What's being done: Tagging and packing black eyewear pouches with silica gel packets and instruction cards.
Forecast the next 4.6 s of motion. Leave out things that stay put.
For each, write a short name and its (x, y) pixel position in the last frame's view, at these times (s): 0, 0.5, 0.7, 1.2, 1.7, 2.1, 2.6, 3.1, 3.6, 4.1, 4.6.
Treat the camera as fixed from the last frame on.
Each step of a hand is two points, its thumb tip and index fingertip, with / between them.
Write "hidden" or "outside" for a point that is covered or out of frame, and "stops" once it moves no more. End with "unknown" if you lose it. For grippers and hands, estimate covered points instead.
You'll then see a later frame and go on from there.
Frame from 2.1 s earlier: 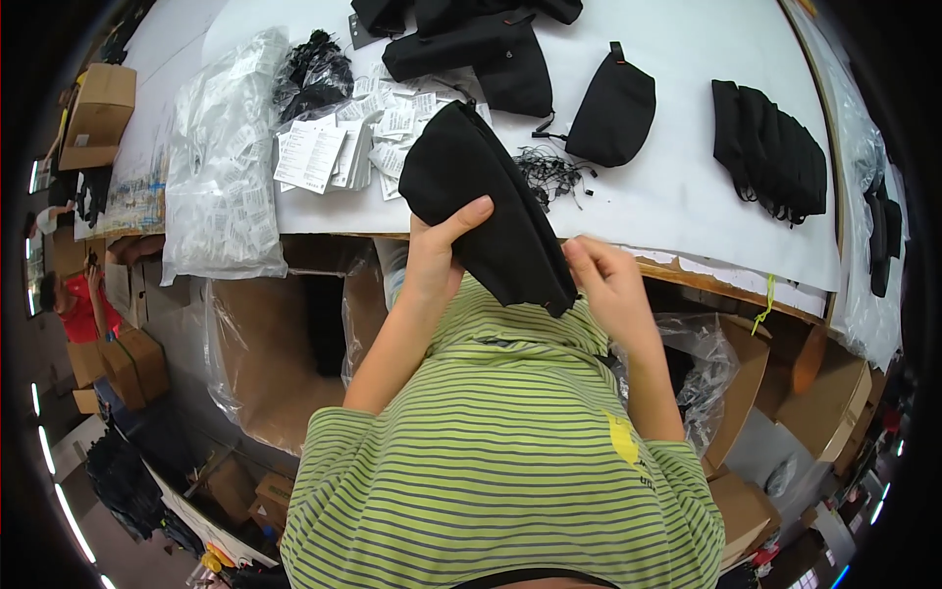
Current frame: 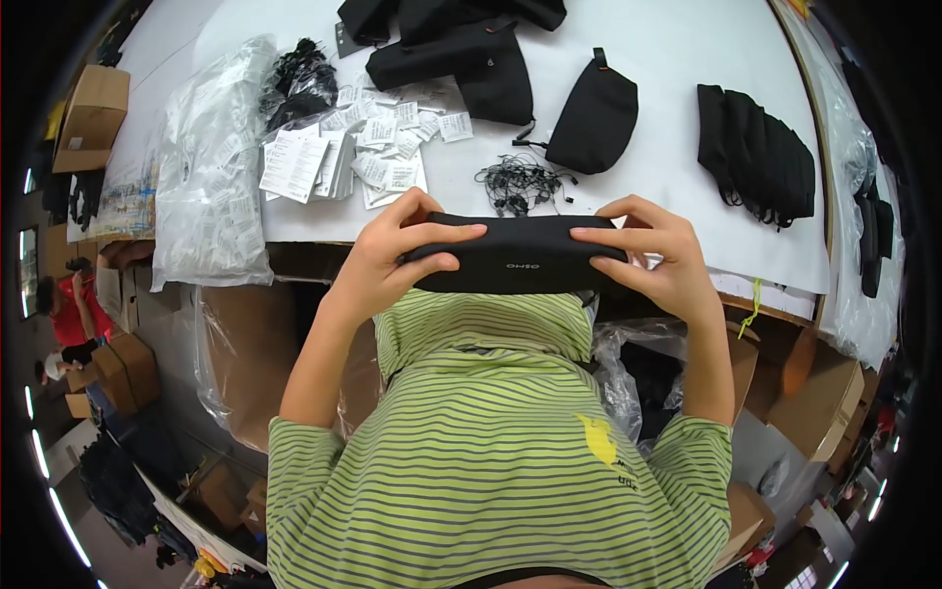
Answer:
black zippered eyewear pouch: (515, 253) (808, 177) (833, 198) (799, 181) (778, 165) (776, 164) (781, 173) stops
row of stacked black pouches: (755, 153) (755, 153) (755, 153) (755, 153) (716, 142) (700, 136) (707, 139) stops
black folded instruction card tag: hidden hidden hidden hidden hidden hidden hidden (288, 158) (295, 155) (285, 113) (463, 224)
thin black tag string: hidden hidden hidden hidden hidden hidden hidden (543, 154) (493, 74) (467, 100) (478, 171)
left hand: (457, 273)/(475, 228) (380, 199)/(367, 160) (368, 206)/(346, 169) (371, 209)/(352, 173) (369, 205)/(354, 169) (372, 199)/(360, 166) (324, 176)/(304, 151) (309, 167)/(303, 156) (300, 154)/(288, 147) (273, 124)/(263, 116) (474, 201)/(466, 172)
right hand: (597, 268)/(581, 231) (816, 216)/(826, 209) (829, 217)/(839, 217) (796, 196)/(809, 191) (766, 170)/(780, 167) (777, 186)/(785, 176) (621, 199)/(627, 193) (557, 178)/(563, 176) (501, 85)/(499, 73) (475, 102)/(474, 74) (486, 180)/(499, 145)

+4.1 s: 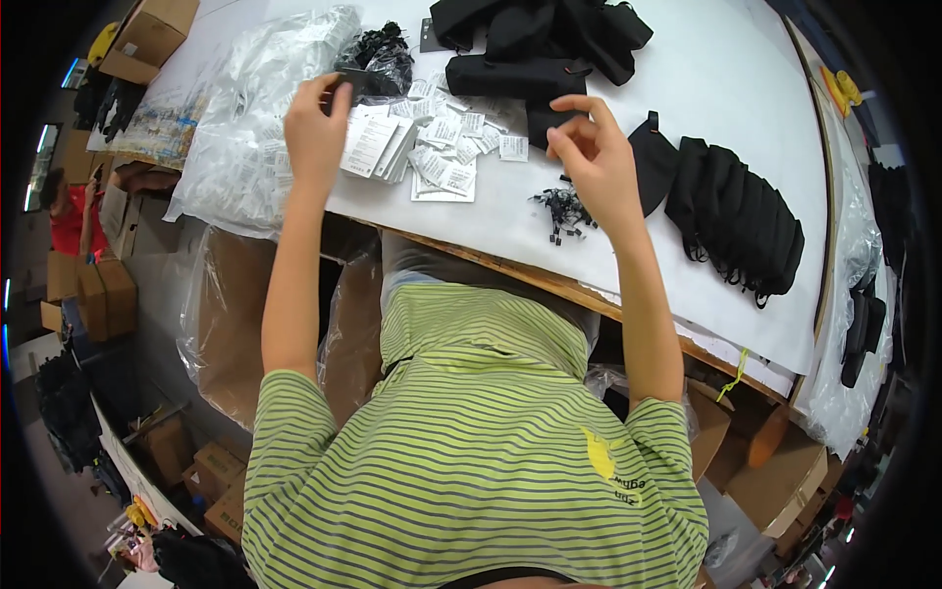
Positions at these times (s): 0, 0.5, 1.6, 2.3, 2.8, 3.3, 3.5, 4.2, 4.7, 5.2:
black zippered eyewear pouch: (509, 77) (509, 77) (494, 78) (484, 140) (484, 138) (475, 141) (485, 143) stops
black folded instruction card tag: (365, 84) (517, 233) (572, 204) (517, 221) (516, 218) (503, 241) (543, 205) (529, 232) (526, 233) (534, 236)
thin black tag string: (549, 125) (542, 190) (601, 196) (509, 194) (504, 198) (524, 204) (542, 213) (530, 208) stops
left hand: (351, 89)/(343, 79) (528, 216)/(527, 188) (574, 86)/(564, 63) (490, 208)/(484, 194) (490, 202)/(492, 191) (486, 191)/(484, 195) (518, 207)/(514, 211) (514, 215)/(514, 212) (516, 215)/(515, 213) (526, 214)/(522, 211)
right hand: (555, 129)/(561, 105) (545, 200)/(566, 173) (611, 187)/(602, 198) (518, 192)/(519, 189) (512, 204)/(514, 196) (546, 207)/(548, 200) (565, 209)/(568, 199) (543, 206)/(536, 213) (538, 208)/(533, 215) (542, 206)/(544, 211)

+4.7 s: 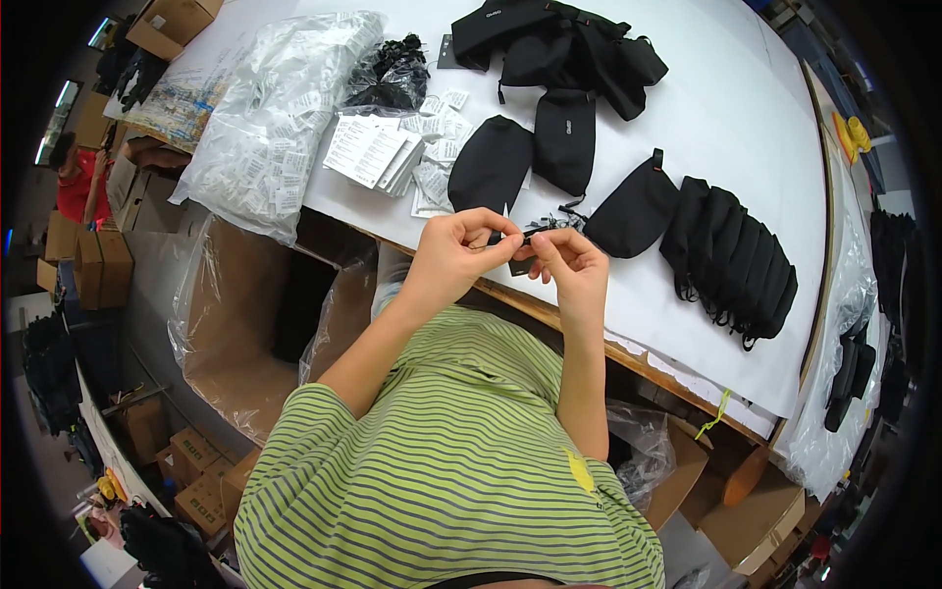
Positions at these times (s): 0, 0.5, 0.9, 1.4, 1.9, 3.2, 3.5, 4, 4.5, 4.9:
black zippered eyewear pouch: (490, 166) (495, 168) (496, 170) (512, 197) (526, 206) (567, 222) (555, 244) (538, 271) (539, 251) (539, 247)
black folded instruction card tag: (521, 261) (528, 264) (533, 263) (591, 251) (587, 268) (611, 283) (618, 291) (580, 304) (543, 315) (566, 291)
thin black tag string: (527, 237) (533, 234) (537, 241) (593, 258) (610, 273) (648, 302) (651, 312) (630, 336) hidden hidden
left hand: (513, 243)/(513, 240) (523, 242)/(519, 239) (527, 251)/(524, 244) (514, 180)/(549, 179) (517, 175)/(528, 168) (533, 218)/(532, 201) (521, 247)/(522, 226) (512, 276)/(520, 261) (508, 269)/(535, 238) (513, 272)/(523, 246)
right hand: (535, 238)/(530, 243) (540, 236)/(541, 241) (545, 242)/(543, 248) (604, 255)/(599, 266) (619, 270)/(614, 276) (659, 323)/(657, 330) (674, 346)/(660, 344) (662, 331)/(647, 345) (564, 336)/(588, 272) (563, 303)/(581, 258)

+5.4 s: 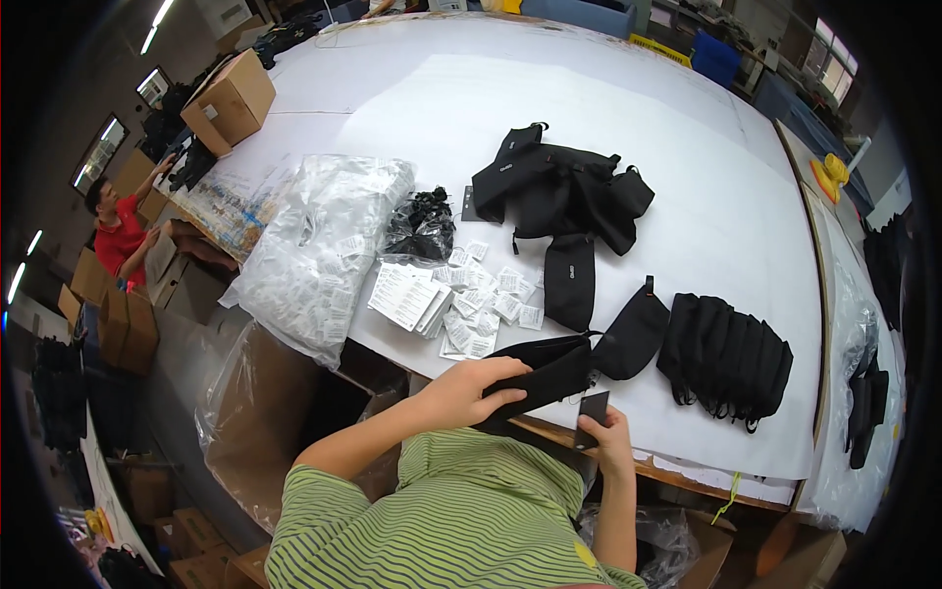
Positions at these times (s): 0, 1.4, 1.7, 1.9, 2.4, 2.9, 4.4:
black zippered eyewear pouch: (533, 375) (527, 459) (528, 459) (528, 431) (534, 408) (522, 427) (556, 407)
black folded instruction card tag: (592, 420) (634, 400) (636, 394) (652, 379) hidden hidden hidden
left hand: (521, 396)/(529, 374) (517, 478)/(515, 465) (512, 479)/(510, 466) (507, 448)/(510, 432) (529, 423)/(534, 411) (512, 307)/(517, 293) (566, 403)/(570, 384)
right hand: (575, 421)/(581, 410) (647, 390)/(629, 404) (652, 383)/(637, 386) (662, 372)/(651, 393) (548, 417)/(572, 420) (547, 457)/(568, 450) (607, 356)/(614, 351)

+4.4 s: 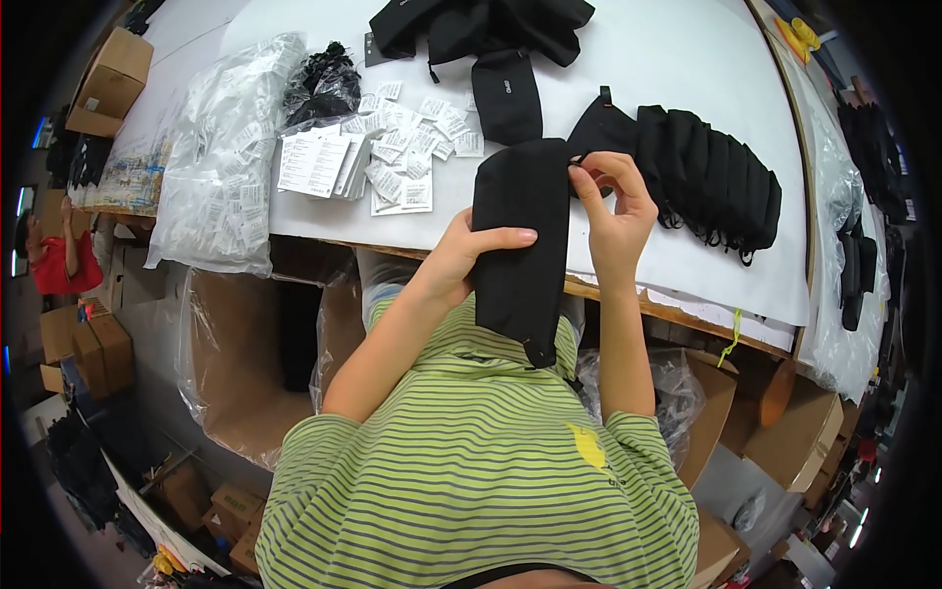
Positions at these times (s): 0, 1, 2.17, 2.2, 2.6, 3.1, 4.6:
black zippered eyewear pouch: (521, 243) (485, 202) (546, 233) (555, 233) (799, 220) (768, 230) (774, 207)
black folded instruction card tag: hidden hidden hidden hidden (303, 160) (292, 161) (480, 199)
left hand: (532, 236)/(532, 214) (480, 170)/(491, 168) (488, 219)/(503, 179) (489, 218)/(504, 179) (317, 180)/(295, 148) (290, 172)/(282, 165) (486, 201)/(489, 155)
right hand: (573, 171)/(580, 164) (523, 274)/(533, 263) (620, 267)/(610, 224) (624, 266)/(615, 225) (797, 252)/(811, 247) (773, 246)/(789, 244) (514, 178)/(519, 177)

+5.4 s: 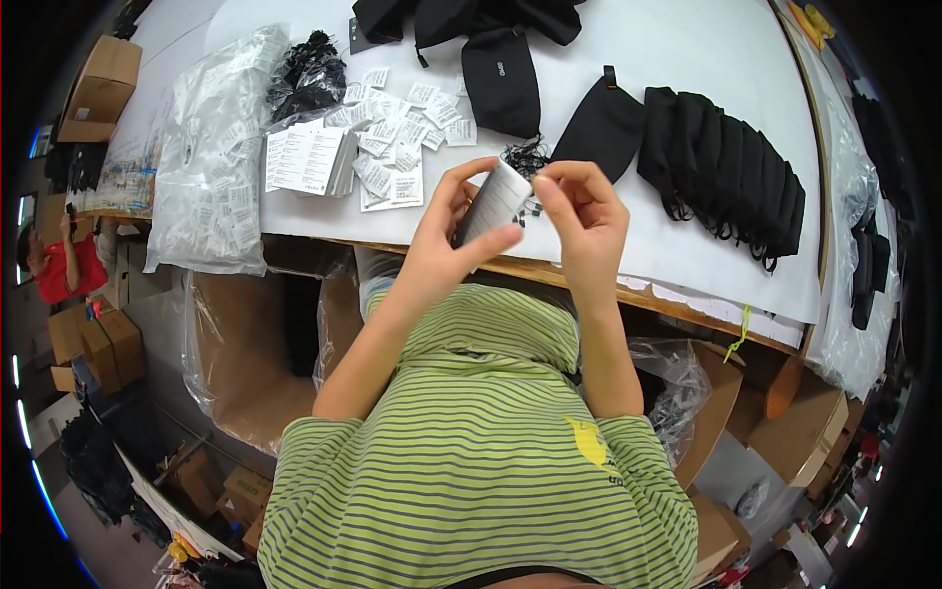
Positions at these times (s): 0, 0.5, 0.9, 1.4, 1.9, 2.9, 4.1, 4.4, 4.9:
black zippered eyewear pouch: (601, 128) (601, 128) (601, 128) (601, 128) (601, 128) (601, 128) (597, 139) (630, 101) (577, 126)
black folded instruction card tag: (492, 211) (508, 228) (509, 260) (511, 250) (501, 226) (500, 244) (593, 263) (621, 244) (572, 219)
thin black tag string: (531, 180) (530, 193) (514, 218) (534, 206) (547, 184) (526, 203) (621, 245) (660, 229) (616, 193)
left hand: (503, 216)/(495, 167) (482, 200)/(495, 188) (495, 212)/(492, 204) (443, 170)/(454, 165) (504, 221)/(496, 185) (458, 200)/(442, 171) (616, 75)/(604, 72) (662, 47)/(665, 37) (597, 183)/(606, 176)
right hand: (538, 182)/(541, 179) (536, 202)/(542, 198) (521, 225)/(531, 220) (537, 213)/(541, 206) (550, 186)/(554, 184) (522, 209)/(520, 209) (623, 253)/(615, 261) (667, 231)/(660, 238) (600, 189)/(599, 186)

